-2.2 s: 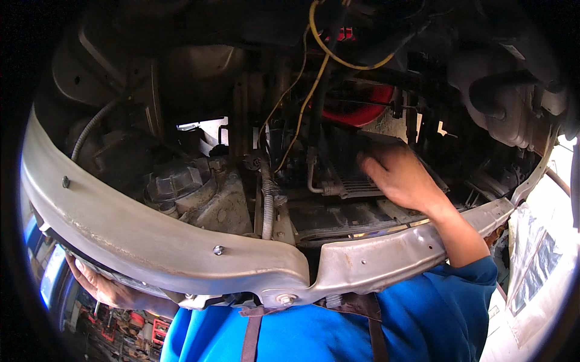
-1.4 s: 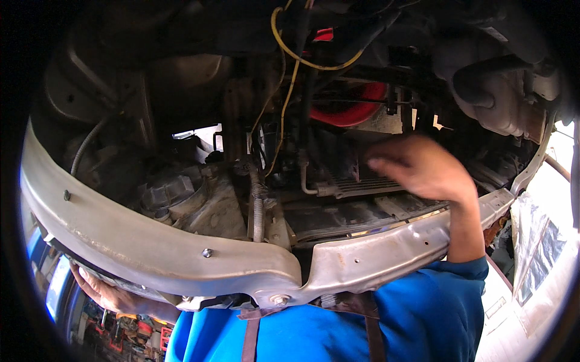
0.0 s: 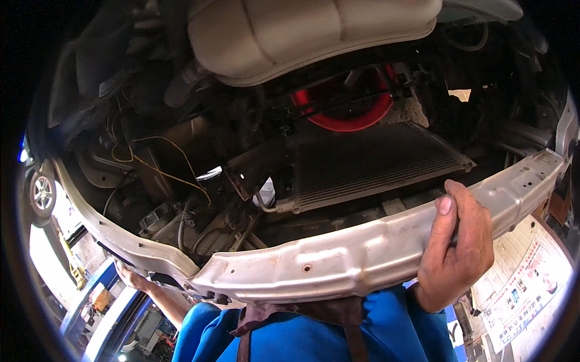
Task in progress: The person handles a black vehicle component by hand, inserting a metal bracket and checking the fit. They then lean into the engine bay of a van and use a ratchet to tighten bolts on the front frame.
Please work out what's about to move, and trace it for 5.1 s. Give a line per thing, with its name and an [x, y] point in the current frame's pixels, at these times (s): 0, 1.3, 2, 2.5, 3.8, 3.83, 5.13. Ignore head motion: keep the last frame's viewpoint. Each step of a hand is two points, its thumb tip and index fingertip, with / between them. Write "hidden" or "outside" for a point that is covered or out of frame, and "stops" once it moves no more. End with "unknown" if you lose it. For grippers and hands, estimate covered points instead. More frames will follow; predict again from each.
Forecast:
right hand: [447, 201]/[456, 183] [445, 202]/[455, 183] [444, 200]/[455, 183] [450, 201]/[456, 184] [457, 193]/[454, 185] stops

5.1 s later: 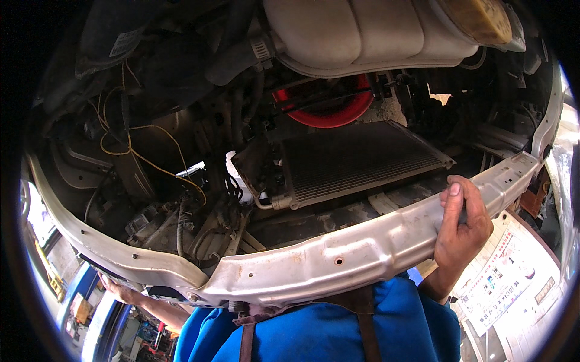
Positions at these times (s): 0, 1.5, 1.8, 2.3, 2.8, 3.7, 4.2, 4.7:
left hand: [109, 277]/[100, 271] [107, 280]/[99, 270] [112, 273]/[100, 266] [115, 258]/[102, 258] [113, 256]/[105, 251] [100, 239]/[95, 231] [123, 247]/[116, 234] [292, 293]/[296, 290]
right hand: [457, 188]/[454, 181] [457, 189]/[455, 180] [457, 186]/[452, 181] [458, 175]/[456, 171] [458, 166]/[454, 162] [460, 150]/[457, 153] [460, 136]/[459, 129] [463, 111]/[460, 100]

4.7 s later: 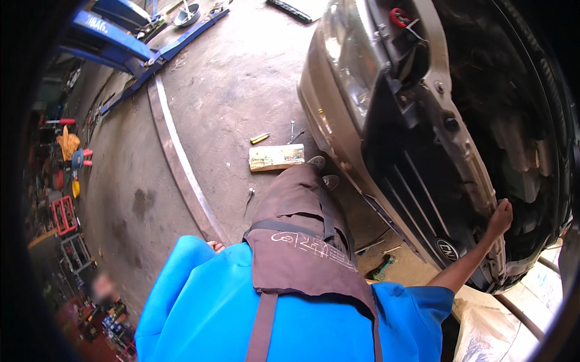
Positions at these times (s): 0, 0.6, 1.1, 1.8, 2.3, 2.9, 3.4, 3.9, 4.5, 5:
silver ratchet wrench: [249, 199] [249, 199] [249, 199] [253, 195] [261, 204] [272, 175] [262, 176] [243, 179] [294, 196] [354, 175]
pair of small silver spanners: [295, 135] [295, 135] [295, 135] [297, 136] [300, 137] [286, 151] [271, 168] [268, 175] [320, 199] [378, 187]
yellow utility knife: [260, 138] [260, 138] [260, 138] [260, 138] [260, 138] [260, 134] [275, 163] [254, 174] [316, 200] [389, 181]
left hand: [211, 235]/[214, 238] [221, 192]/[223, 189] [246, 217]/[245, 214] [256, 199]/[248, 195] [263, 201]/[263, 203] [276, 172]/[277, 175] [266, 169]/[270, 175] [253, 172]/[260, 170] [309, 186]/[311, 172] [367, 168]/[364, 152]
right hand: [505, 202]/[502, 204] [506, 216]/[508, 214] [306, 195]/[305, 190] [305, 130]/[298, 129] [308, 133]/[306, 132] [266, 137]/[268, 133] [283, 175]/[275, 165] [264, 190]/[267, 187] [300, 203]/[304, 201] [360, 191]/[356, 180]

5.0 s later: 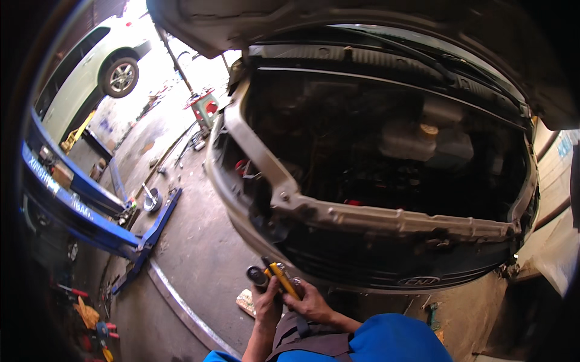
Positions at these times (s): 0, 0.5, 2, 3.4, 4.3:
silver ratchet wrench: [265, 287] [264, 276] [220, 220] [334, 100] [346, 65]
pair of small silver spanners: [295, 284] [375, 213] [249, 162] [323, 91] [345, 60]
yellow utility knife: [283, 279] [275, 268] [230, 168] [235, 166] [235, 166]
left hand: [275, 277]/[272, 268] [259, 262]/[264, 251] [221, 203]/[226, 198] [327, 166]/[324, 137] [327, 194]/[330, 183]
right hand: [283, 294]/[283, 288] [367, 222]/[357, 225] [239, 165]/[247, 163] [344, 98]/[330, 79] [355, 64]/[353, 61]

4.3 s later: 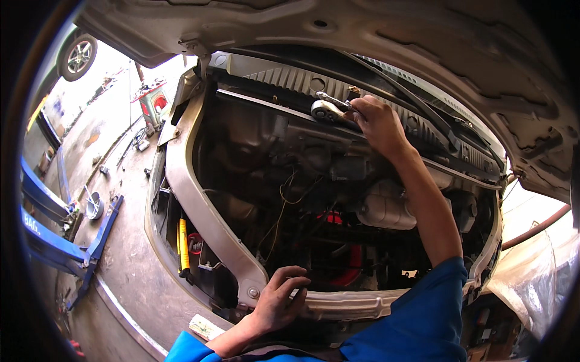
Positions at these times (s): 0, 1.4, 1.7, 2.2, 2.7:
pair of small silver spanners: [343, 104] [389, 125] [385, 134] [394, 138] hidden
right hand: [356, 114]/[354, 109] [387, 133]/[389, 117] [396, 142]/[396, 122] [414, 149]/[409, 141] [455, 328]/[460, 320]

